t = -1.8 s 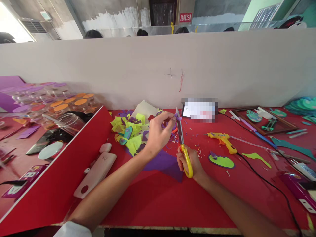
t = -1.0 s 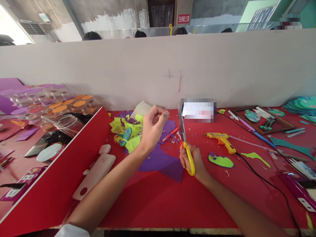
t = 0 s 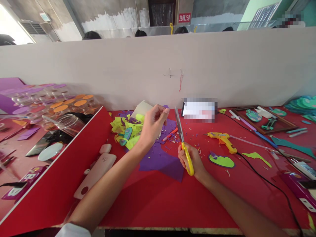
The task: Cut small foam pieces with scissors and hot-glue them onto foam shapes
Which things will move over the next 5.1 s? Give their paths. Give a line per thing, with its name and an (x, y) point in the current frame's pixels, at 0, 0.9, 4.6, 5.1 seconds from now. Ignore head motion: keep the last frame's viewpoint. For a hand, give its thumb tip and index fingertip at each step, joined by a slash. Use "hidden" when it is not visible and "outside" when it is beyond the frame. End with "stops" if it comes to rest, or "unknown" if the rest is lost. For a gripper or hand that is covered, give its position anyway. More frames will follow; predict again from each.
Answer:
small purple foam piece: (166, 107) (175, 114) (172, 115) (171, 114)
left hand: (168, 109)/(166, 117) (175, 119)/(173, 125) (173, 115)/(171, 122) (171, 114)/(169, 121)

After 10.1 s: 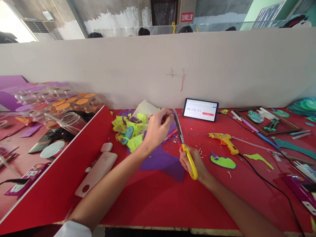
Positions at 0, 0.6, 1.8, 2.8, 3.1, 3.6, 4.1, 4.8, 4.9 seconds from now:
yellow and red scissors: (184, 147) (184, 146) (165, 154) stops
small purple foam piece: (172, 115) (171, 115) (177, 114) (181, 134) (181, 135) (183, 137) (182, 136) hidden hidden
left hand: (172, 116)/(168, 123) (171, 118)/(168, 124) (174, 115)/(173, 121) (175, 132)/(175, 136) (178, 128)/(174, 135) (177, 135)/(178, 137) (162, 122)/(163, 121) (142, 114)/(150, 112) (142, 113)/(149, 113)
right hand: (179, 150)/(182, 156) (179, 149)/(182, 156) (171, 160)/(172, 154) (184, 140)/(185, 143) (184, 140)/(185, 143) (184, 140)/(184, 143) (184, 140)/(184, 144) (226, 156)/(224, 154) (223, 154)/(220, 151)

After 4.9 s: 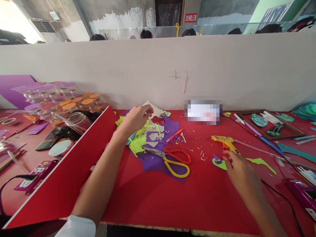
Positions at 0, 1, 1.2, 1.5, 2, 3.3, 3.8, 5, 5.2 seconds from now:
yellow and red scissors: (165, 156) (170, 155) (171, 150) (182, 139) (190, 142) (188, 147) (191, 146) stops
purple foam scrap: hidden hidden hidden hidden (146, 133) (169, 102) (176, 111) (173, 111) (164, 109)
left hand: (146, 115)/(152, 114) (141, 122)/(144, 120) (145, 128)/(146, 128) (153, 138)/(149, 137) (153, 134)/(151, 131) (167, 103)/(167, 107) (177, 112)/(177, 116) (174, 112)/(176, 115) (163, 110)/(167, 110)
right hand: (225, 157)/(222, 154) (180, 161)/(181, 159) (181, 155)/(182, 152) (183, 150)/(183, 144) (182, 149)/(189, 150) (187, 151)/(183, 157) (191, 150)/(186, 156) (185, 149)/(188, 157) (186, 148)/(189, 158)

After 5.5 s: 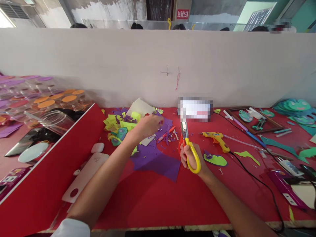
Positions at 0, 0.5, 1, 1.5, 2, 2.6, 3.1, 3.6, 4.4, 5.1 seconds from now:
yellow and red scissors: (187, 142) (187, 140) (187, 140) (186, 140) (186, 140) (184, 141) (183, 143) (182, 143) (182, 143) (180, 144)
thin purple foam strip: hidden (168, 132) (166, 108) (162, 103) (159, 102) (171, 111) (179, 118) (178, 118) (178, 118) (175, 120)
left hand: (160, 124)/(161, 125) (168, 131)/(167, 132) (167, 115)/(161, 121) (163, 108)/(162, 117) (162, 106)/(162, 108) (170, 112)/(168, 118) (177, 118)/(174, 125) (176, 118)/(171, 125) (176, 118)/(171, 125) (171, 115)/(169, 121)
right hand: (185, 144)/(184, 154) (185, 143)/(185, 154) (186, 142)/(184, 152) (184, 143)/(184, 154) (185, 142)/(184, 153) (181, 145)/(178, 150) (179, 146)/(177, 152) (178, 146)/(178, 153) (177, 145)/(180, 154) (175, 147)/(177, 155)

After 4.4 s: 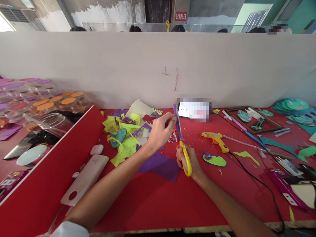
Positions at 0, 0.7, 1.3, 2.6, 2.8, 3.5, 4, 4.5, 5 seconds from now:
thin purple foam strip: (176, 119) (174, 121) (174, 122) (174, 118) (171, 116) (169, 114) (171, 107) (171, 102) (176, 114)
left hand: (174, 119)/(169, 126) (170, 116)/(167, 122) (170, 117)/(168, 123) (171, 112)/(169, 116) (168, 111)/(165, 114) (169, 111)/(163, 113) (162, 101)/(168, 112) (170, 111)/(169, 115) (176, 117)/(173, 122)
right hand: (176, 146)/(179, 155) (174, 148)/(177, 156) (175, 147)/(176, 154) (181, 142)/(182, 153) (182, 141)/(182, 153) (181, 142)/(181, 154) (181, 141)/(180, 154) (179, 146)/(177, 152) (179, 145)/(177, 151)

